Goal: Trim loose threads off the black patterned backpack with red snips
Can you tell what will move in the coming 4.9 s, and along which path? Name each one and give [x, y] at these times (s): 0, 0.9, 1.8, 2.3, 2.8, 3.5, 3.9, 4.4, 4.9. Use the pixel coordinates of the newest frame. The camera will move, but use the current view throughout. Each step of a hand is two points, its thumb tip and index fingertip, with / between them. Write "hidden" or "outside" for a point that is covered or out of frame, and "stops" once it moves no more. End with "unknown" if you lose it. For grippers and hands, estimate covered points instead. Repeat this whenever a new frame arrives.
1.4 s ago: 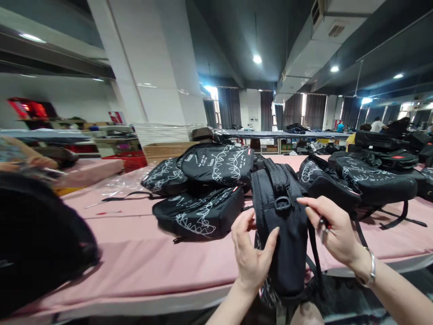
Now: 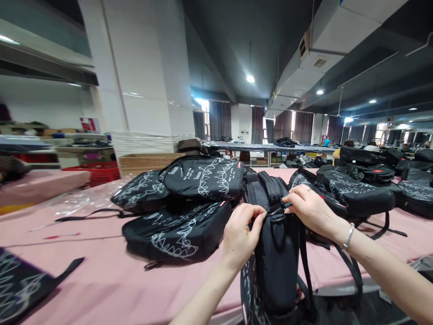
black patterned backpack: [274, 248] [271, 246] outside outside outside outside outside outside outside
red thread snips: [287, 207] [312, 245] [254, 324] outside outside outside outside outside outside
left hand: [263, 214]/[263, 217] [275, 268]/[266, 247] outside outside outside outside outside outside outside
right hand: [287, 207]/[287, 203] [301, 236]/[303, 221] [241, 317]/[237, 320] outside outside outside outside outside outside

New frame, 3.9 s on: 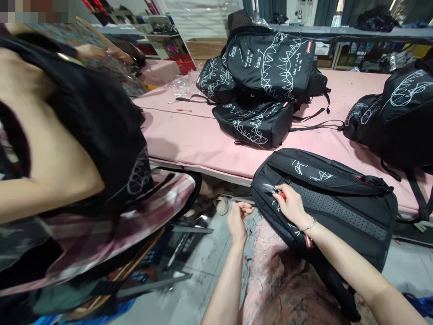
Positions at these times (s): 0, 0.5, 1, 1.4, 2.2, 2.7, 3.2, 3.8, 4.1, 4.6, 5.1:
black patterned backpack: [326, 208] [324, 209] [321, 210] [319, 206] [321, 206] [325, 226] [325, 224] [324, 225] stops
red thread snips: [279, 194] [282, 194] [276, 198] [296, 186] [327, 220] [290, 217] [285, 220] [284, 222] [286, 219] [284, 226] [284, 230]
left hand: [241, 201]/[250, 204] [262, 195]/[261, 196] [261, 195]/[260, 198] [256, 201]/[255, 214] [296, 238]/[293, 227] [276, 241]/[277, 230] [277, 241]/[280, 235] [275, 240]/[280, 237] [275, 239]/[280, 236] [277, 240]/[282, 235] [279, 240]/[283, 235]
right hand: [276, 195]/[276, 191] [282, 197]/[281, 195] [276, 199]/[275, 198] [289, 186]/[289, 183] [326, 223]/[321, 216] [295, 217]/[289, 214] [289, 220]/[283, 220] [289, 221]/[283, 220] [291, 219]/[285, 216] [288, 223]/[282, 224] [287, 227]/[281, 229]

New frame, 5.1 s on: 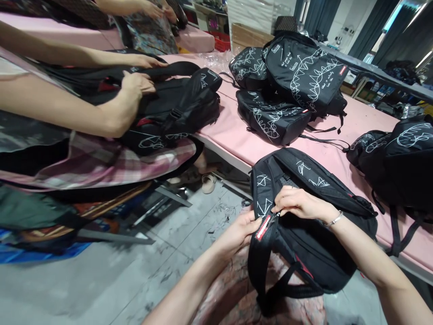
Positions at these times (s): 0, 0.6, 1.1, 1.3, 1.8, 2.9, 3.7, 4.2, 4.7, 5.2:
red thread snips: [276, 215] [275, 221] [274, 224] [282, 223] [292, 209] [283, 207] [281, 214] [284, 212] [282, 219] [284, 220]
left hand: [270, 221]/[273, 220] [273, 219]/[274, 220] [273, 219]/[273, 219] [270, 218]/[273, 218] [276, 240]/[271, 210] [271, 240]/[271, 208] [274, 239]/[275, 207] [273, 240]/[275, 207] [276, 239]/[278, 207] [281, 237]/[281, 208]
right hand: [280, 213]/[274, 214] [280, 219]/[273, 221] [282, 222]/[274, 230] [286, 225]/[279, 223] [293, 209]/[290, 208] [286, 208]/[283, 207] [286, 211]/[281, 213] [287, 212]/[282, 212] [288, 216]/[284, 219] [288, 216]/[285, 216]

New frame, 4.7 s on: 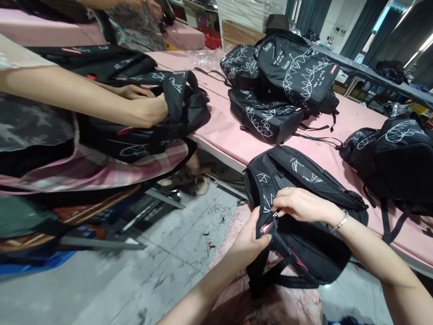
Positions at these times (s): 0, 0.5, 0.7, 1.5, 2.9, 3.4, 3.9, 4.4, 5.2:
black patterned backpack: [304, 221] [305, 218] [304, 210] [305, 208] [294, 207] [296, 193] [297, 192] [294, 195] hidden
red thread snips: [276, 215] [278, 215] [294, 217] [293, 230] [367, 218] [346, 228] [342, 252] [339, 262] hidden
left hand: [271, 235]/[272, 203] [276, 232]/[275, 204] [289, 232]/[282, 208] [296, 236]/[286, 207] [270, 195]/[262, 194] [264, 161]/[262, 162] unknown
right hand: [282, 211]/[278, 214] [282, 211]/[279, 212] [304, 222]/[298, 212] [303, 239]/[299, 226] [364, 222]/[360, 215] [342, 212]/[341, 219] [342, 228]/[337, 230] [331, 246]/[330, 235] unknown

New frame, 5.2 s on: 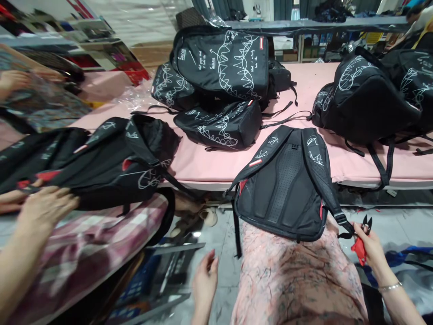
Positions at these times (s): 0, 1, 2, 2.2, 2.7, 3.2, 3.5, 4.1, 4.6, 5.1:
red thread snips: hidden [306, 237] [268, 235] [266, 233] [272, 238] [272, 237] [271, 237] [273, 237] [270, 236] [279, 243]
left hand: [219, 258]/[216, 253] [259, 240]/[258, 243] [253, 238]/[252, 242] [253, 238]/[252, 242] [249, 235]/[248, 240] [250, 234]/[249, 240] [251, 237]/[249, 242] [255, 229]/[254, 230] [239, 244]/[240, 255] [240, 205]/[233, 201]

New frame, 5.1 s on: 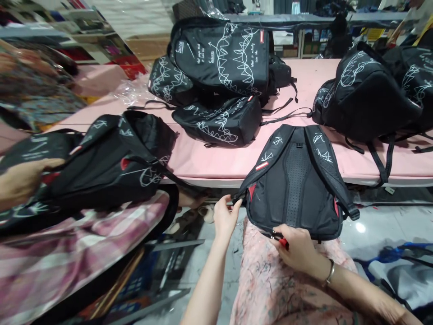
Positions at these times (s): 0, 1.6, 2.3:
red thread snips: [279, 238] [269, 212] [269, 212]
left hand: [240, 201]/[233, 197] [247, 194]/[243, 193] [250, 208]/[249, 199]
right hand: [275, 240]/[273, 234] [258, 202]/[261, 206] [257, 206]/[259, 205]

